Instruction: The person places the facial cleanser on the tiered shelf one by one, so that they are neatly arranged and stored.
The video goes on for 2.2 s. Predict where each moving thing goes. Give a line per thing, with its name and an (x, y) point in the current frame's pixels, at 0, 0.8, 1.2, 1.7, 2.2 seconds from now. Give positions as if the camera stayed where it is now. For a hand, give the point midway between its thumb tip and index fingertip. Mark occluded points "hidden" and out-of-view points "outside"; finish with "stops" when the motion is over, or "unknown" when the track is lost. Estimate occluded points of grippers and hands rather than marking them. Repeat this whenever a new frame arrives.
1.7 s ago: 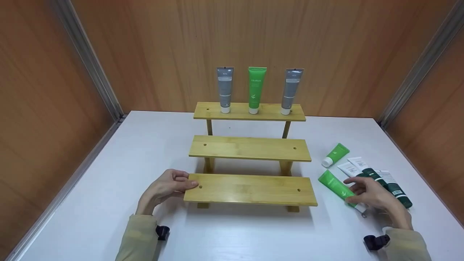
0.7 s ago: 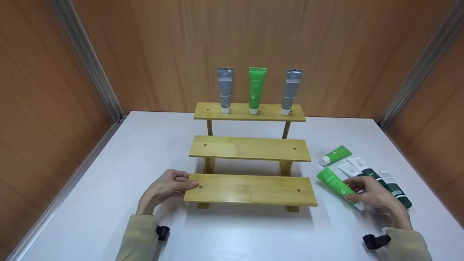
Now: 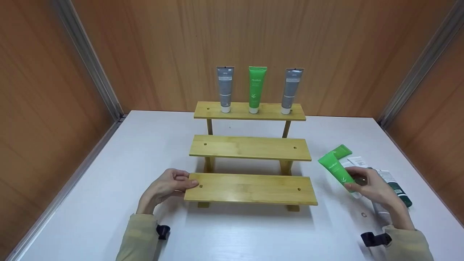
bright green cleanser tube: (339, 173) (321, 162) (303, 154) (281, 141) (259, 130)
right hand: (340, 179) (320, 167) (300, 159) (279, 148) (256, 137)

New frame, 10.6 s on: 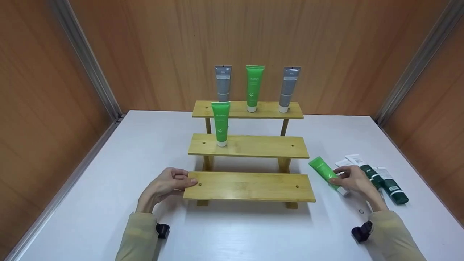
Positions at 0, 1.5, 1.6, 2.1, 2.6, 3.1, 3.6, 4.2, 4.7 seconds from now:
bright green cleanser tube: (327, 174) (334, 156) (334, 156) (332, 152) (326, 147) (316, 138) (299, 128) (280, 125) (266, 124)
right hand: (329, 177) (333, 163) (333, 162) (329, 156) (320, 151) (311, 142) (294, 133) (274, 129) (261, 128)

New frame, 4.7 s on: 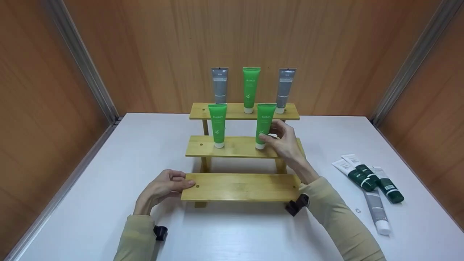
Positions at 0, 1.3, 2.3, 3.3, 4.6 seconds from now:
bright green cleanser tube: (263, 125) (254, 126) stops
white and dark green cleanser tube: (355, 175) (355, 175) hidden (354, 174) (339, 182)
right hand: (258, 129) (248, 130) (324, 161) (351, 180) (338, 179)

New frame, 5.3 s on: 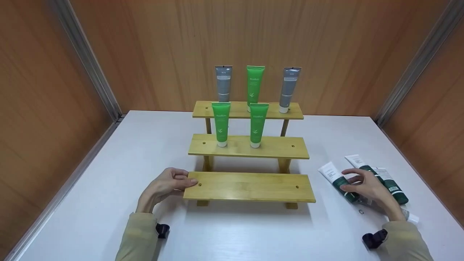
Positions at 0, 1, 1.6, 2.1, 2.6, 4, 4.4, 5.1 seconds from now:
white and dark green cleanser tube: (339, 182) (336, 169) (336, 163) (333, 155) (325, 145) (298, 130) (293, 130) (289, 128)
right hand: (339, 181) (337, 174) (333, 164) (329, 157) (319, 147) (293, 132) (288, 131) (285, 130)

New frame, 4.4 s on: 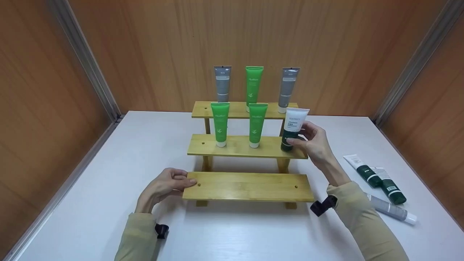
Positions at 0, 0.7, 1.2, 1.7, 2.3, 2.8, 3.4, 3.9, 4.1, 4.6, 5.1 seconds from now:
gray cleanser tube with white cap: (386, 207) (386, 207) (386, 207) (386, 207) (382, 205) (372, 203) (367, 201) (365, 199) (365, 199) (364, 197) (359, 186)
right hand: (287, 131) (284, 131) (285, 132) (324, 159) (372, 199) (364, 197) (366, 196) (363, 199) (362, 199) (361, 197) (357, 189)

